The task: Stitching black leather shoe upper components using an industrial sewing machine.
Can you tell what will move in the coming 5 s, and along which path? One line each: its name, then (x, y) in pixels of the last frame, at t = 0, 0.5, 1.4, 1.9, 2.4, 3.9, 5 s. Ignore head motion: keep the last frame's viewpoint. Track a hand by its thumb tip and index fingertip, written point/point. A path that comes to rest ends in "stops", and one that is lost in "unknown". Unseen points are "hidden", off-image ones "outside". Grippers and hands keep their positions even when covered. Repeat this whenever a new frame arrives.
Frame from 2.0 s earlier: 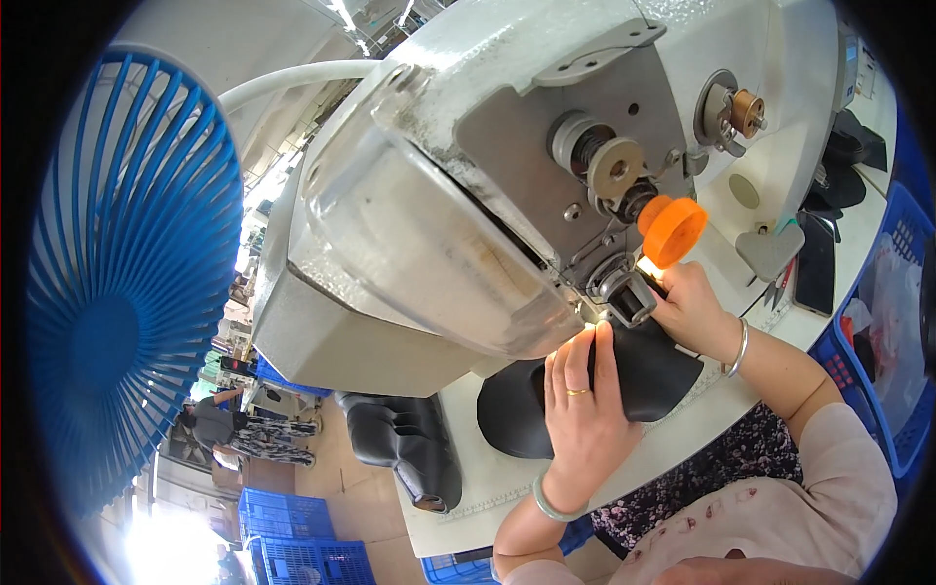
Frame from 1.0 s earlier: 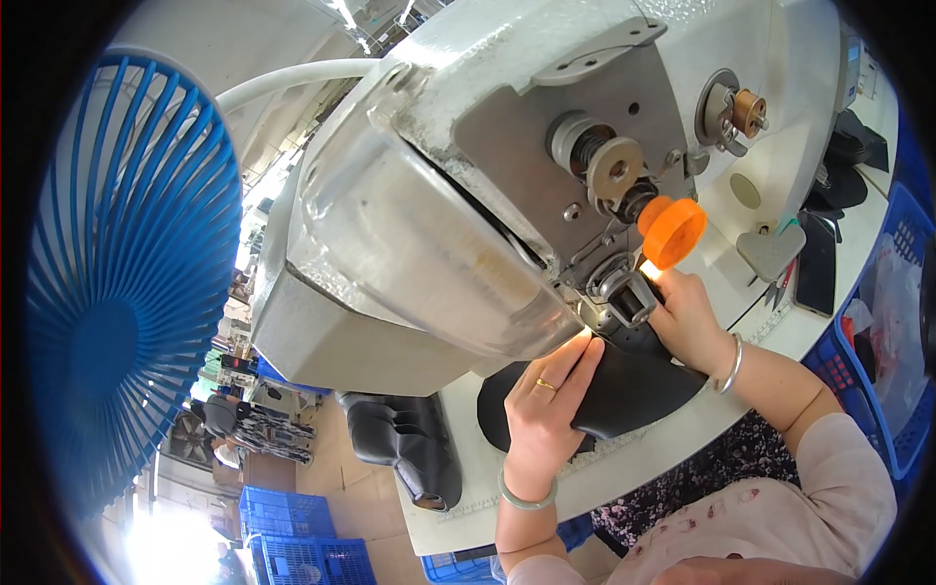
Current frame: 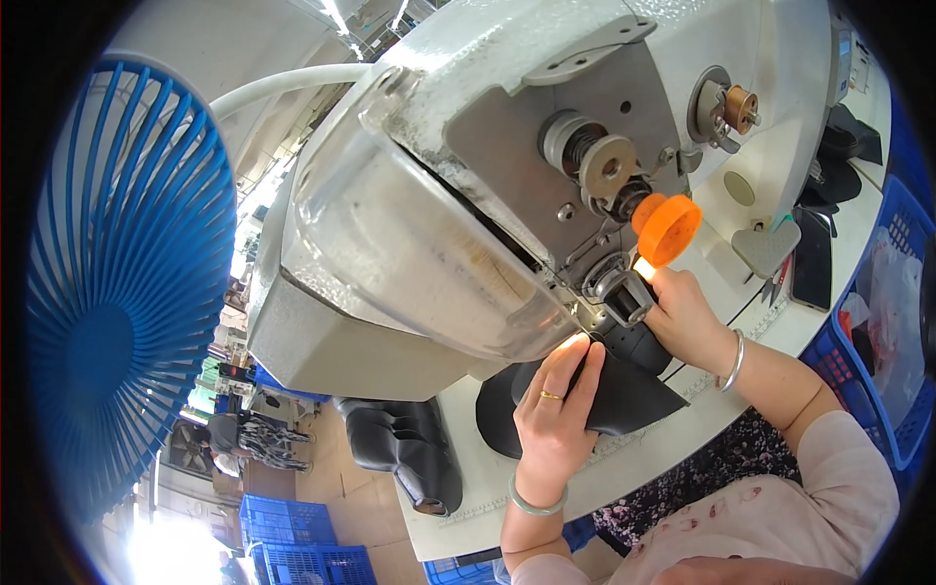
black leather shoe upper: (622, 371) (615, 373) (602, 378) (613, 375) (611, 371) (610, 362) (618, 360)
left hand: (582, 401)/(600, 351) (575, 397)/(594, 351) (574, 392)/(581, 346) (567, 391)/(587, 345) (562, 389)/(586, 341) (561, 397)/(588, 344) (578, 395)/(581, 348)
right hand: (619, 294)/(631, 287) (617, 293)/(637, 290) (614, 286)/(636, 287) (609, 283)/(629, 280) (610, 279)/(628, 269) (606, 273)/(621, 264) (601, 269)/(613, 254)

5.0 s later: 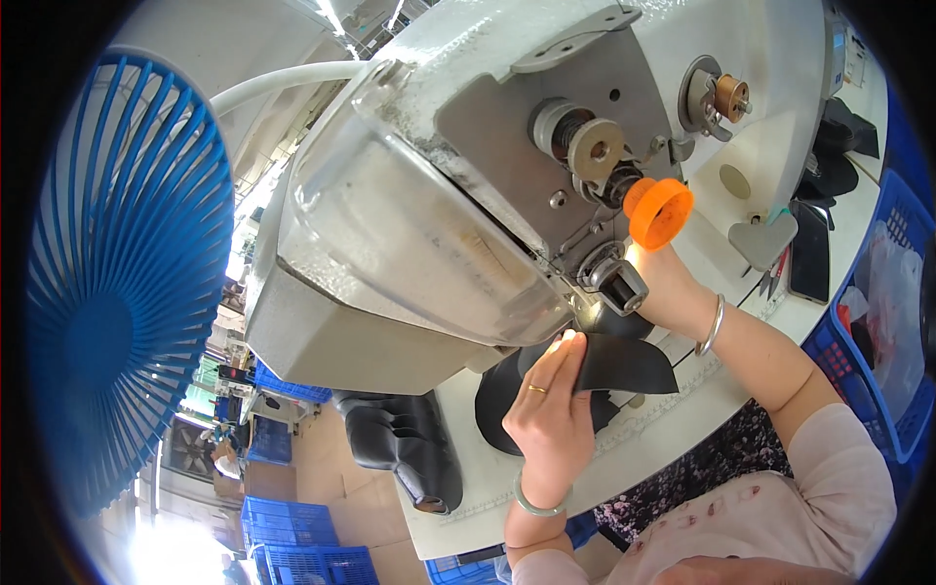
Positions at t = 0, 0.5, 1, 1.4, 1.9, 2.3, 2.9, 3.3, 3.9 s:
black leather shoe upper: (614, 351) (615, 345) (614, 335) (595, 337) (613, 344) (612, 338) (607, 341) (619, 314) (615, 334)
left hand: (575, 386)/(577, 338) (583, 383)/(585, 335) (582, 370)/(581, 324) (572, 370)/(568, 333) (579, 378)/(588, 333) (576, 376)/(585, 330) (556, 367)/(573, 333) (573, 369)/(565, 335) (572, 371)/(587, 331)
right hand: (597, 261)/(609, 246) (592, 258)/(603, 249) (598, 256)/(600, 246) (604, 262)/(610, 252) (601, 260)/(604, 253) (599, 261)/(603, 251) (605, 258)/(619, 248) (609, 295)/(634, 275) (608, 301)/(631, 281)

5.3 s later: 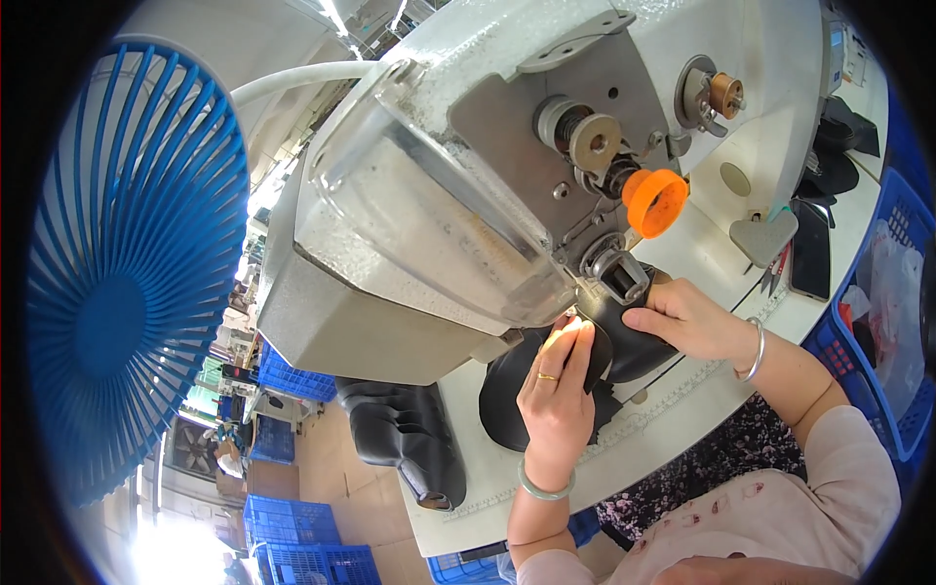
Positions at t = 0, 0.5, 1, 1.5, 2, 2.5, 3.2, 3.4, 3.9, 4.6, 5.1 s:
black leather shoe upper: (622, 339) (610, 330) (604, 327) (604, 332) (599, 325) (596, 334) (601, 329) (600, 331) (608, 335) (614, 323) (603, 320)
left hand: (573, 366)/(587, 326) (578, 362)/(583, 333) (570, 352)/(578, 327) (572, 349)/(580, 329) (569, 347)/(575, 326) (564, 345)/(571, 324) (559, 341)/(572, 324) (559, 339)/(566, 320) (559, 344)/(572, 325) stops
right hand: (622, 316)/(645, 323) (613, 321)/(649, 337) (605, 316)/(645, 338) (606, 311)/(631, 324) (608, 312)/(630, 301) (609, 320)/(628, 273) (603, 303)/(620, 263) (600, 308)/(614, 268) (600, 299)/(606, 269) (593, 289)/(602, 274) (631, 318)/(611, 281)

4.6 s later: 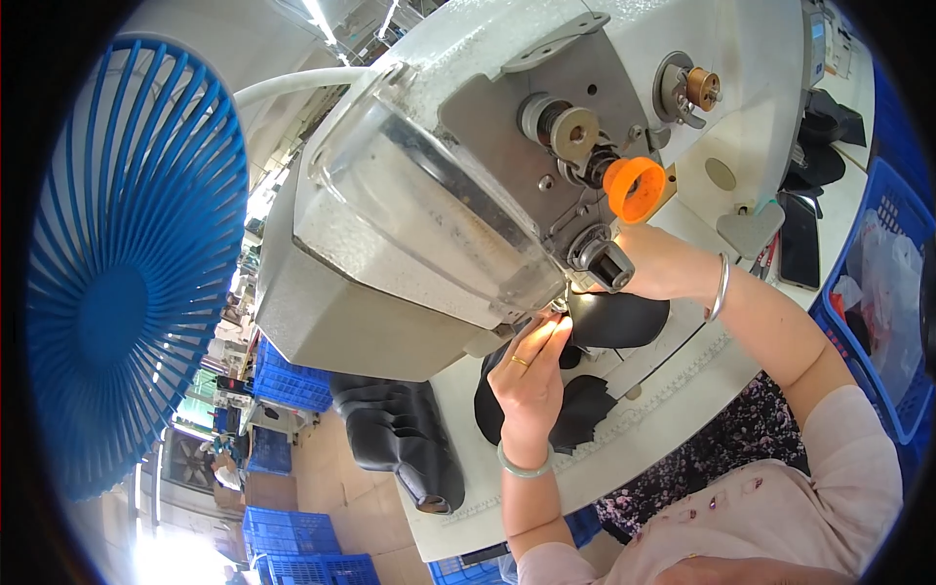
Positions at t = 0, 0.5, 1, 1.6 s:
black leather shoe upper: (605, 320) (594, 317) (591, 313) (588, 308)
right hand: (584, 288)/(592, 274) (622, 315)/(601, 279) (631, 306)/(595, 292) (619, 299)/(591, 289)

